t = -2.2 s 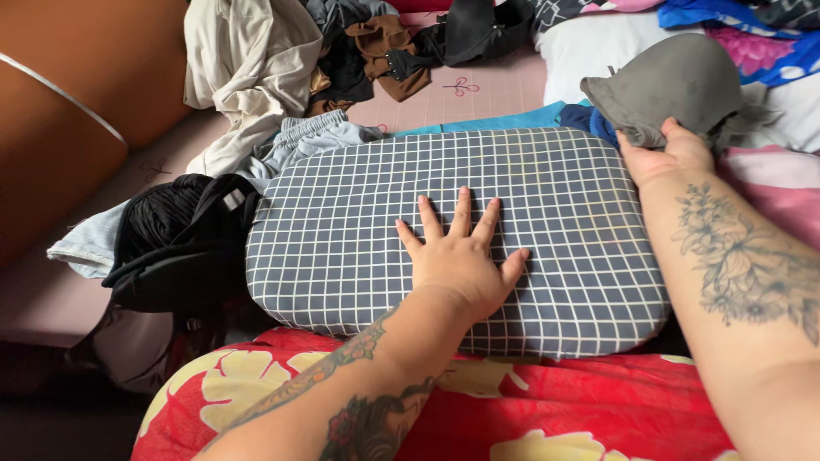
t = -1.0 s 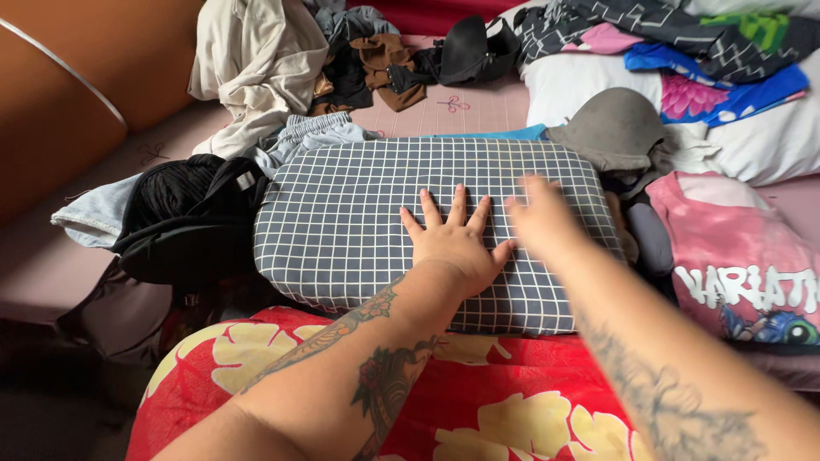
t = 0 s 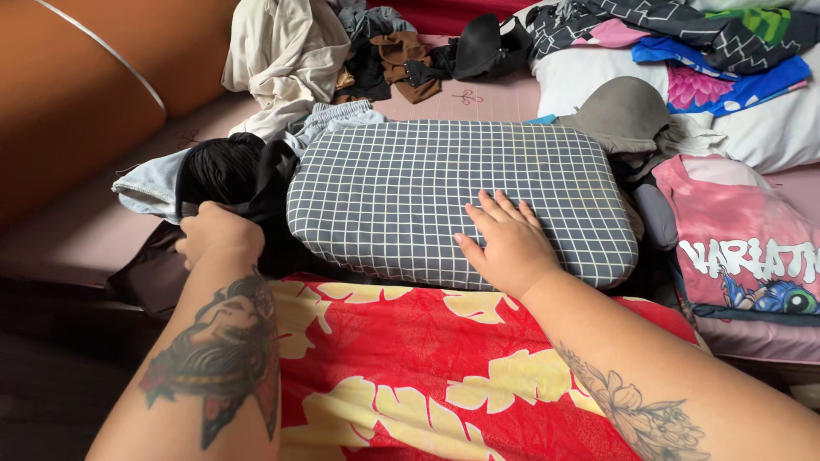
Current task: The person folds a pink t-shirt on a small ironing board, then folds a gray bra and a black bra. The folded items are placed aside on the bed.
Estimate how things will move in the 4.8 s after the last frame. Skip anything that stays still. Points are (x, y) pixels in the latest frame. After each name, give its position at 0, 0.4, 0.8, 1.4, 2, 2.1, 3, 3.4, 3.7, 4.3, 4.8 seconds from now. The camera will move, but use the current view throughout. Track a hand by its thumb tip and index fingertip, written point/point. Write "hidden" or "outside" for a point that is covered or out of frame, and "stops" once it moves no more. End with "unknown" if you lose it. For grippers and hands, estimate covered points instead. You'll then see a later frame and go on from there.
black bra: (233, 182) (251, 163) (373, 181) (462, 184) (478, 183) (481, 184) (478, 178) (482, 182) (480, 181) (478, 182) (455, 192)
left hand: (249, 232)/(214, 206) (302, 177)/(277, 162) (466, 230)/(470, 203) (374, 225)/(365, 181) (384, 227)/(375, 185) (385, 226)/(374, 183) (381, 219)/(372, 187) (373, 213)/(367, 185) (375, 224)/(372, 187) (513, 279)/(515, 196) (498, 233)/(491, 222)
right hand: (460, 239)/(470, 206) (457, 238)/(467, 207) (469, 249)/(488, 185) (575, 177)/(581, 171) (600, 186)/(621, 161) (561, 196)/(586, 162) (505, 233)/(500, 223) (648, 164)/(623, 174) (638, 170)/(616, 165) (636, 138)/(630, 123) (706, 125)/(709, 110)

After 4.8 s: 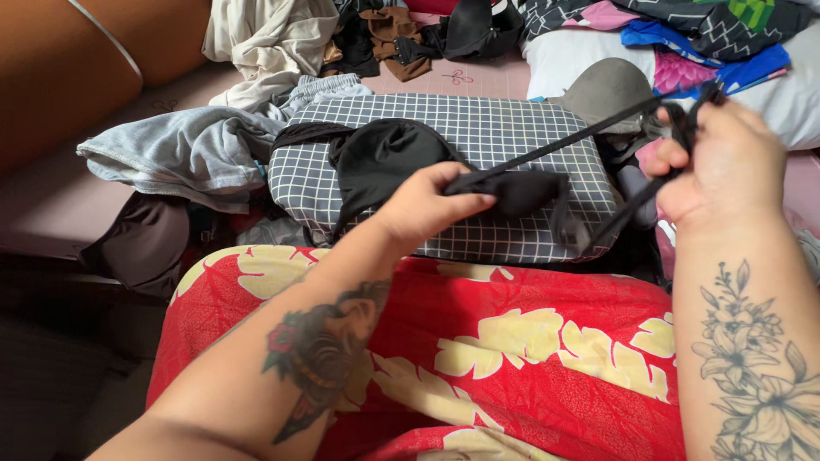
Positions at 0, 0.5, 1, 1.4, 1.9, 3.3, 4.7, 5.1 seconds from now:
black bra: (448, 169) (460, 189) (473, 176) (510, 174) (522, 175) (520, 178) (495, 171) (547, 173)
left hand: (490, 209)/(483, 199) (283, 137)/(275, 125) (316, 138)/(310, 128) (260, 151)/(255, 142) (399, 134)/(405, 122) (386, 207)/(381, 205) (404, 141)/(369, 143) (399, 186)/(432, 171)
right hand: (696, 106)/(700, 91) (659, 128)/(672, 103) (532, 183)/(547, 171) (589, 165)/(610, 154) (670, 65)/(692, 42) (536, 199)/(526, 193) (549, 132)/(565, 99) (477, 182)/(473, 162)

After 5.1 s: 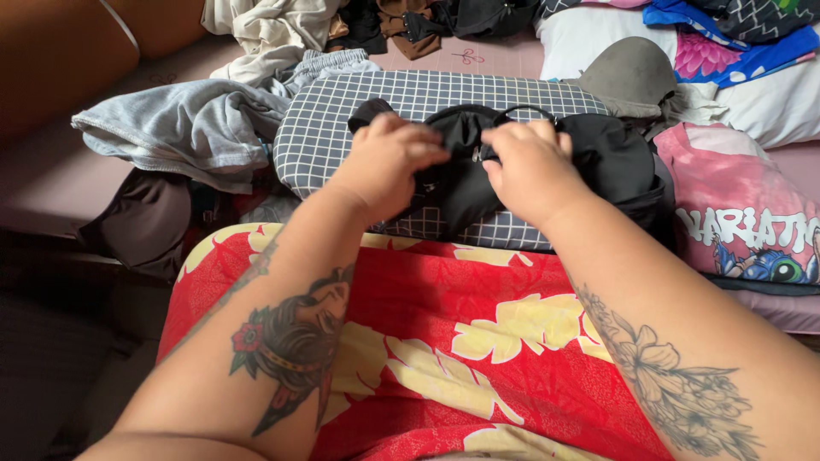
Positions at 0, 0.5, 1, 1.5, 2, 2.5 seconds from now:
black bra: (564, 154) (556, 150) (549, 149) (533, 140) (524, 135) (526, 142)
left hand: (410, 165)/(444, 150) (414, 156)/(440, 128) (427, 153)/(425, 135) (382, 78)/(380, 92) (412, 105)/(418, 96) (427, 179)/(413, 153)
right hand: (490, 163)/(486, 142) (502, 150)/(500, 144) (467, 167)/(473, 177) (490, 204)/(497, 176) (508, 179)/(501, 153) (512, 185)/(512, 157)

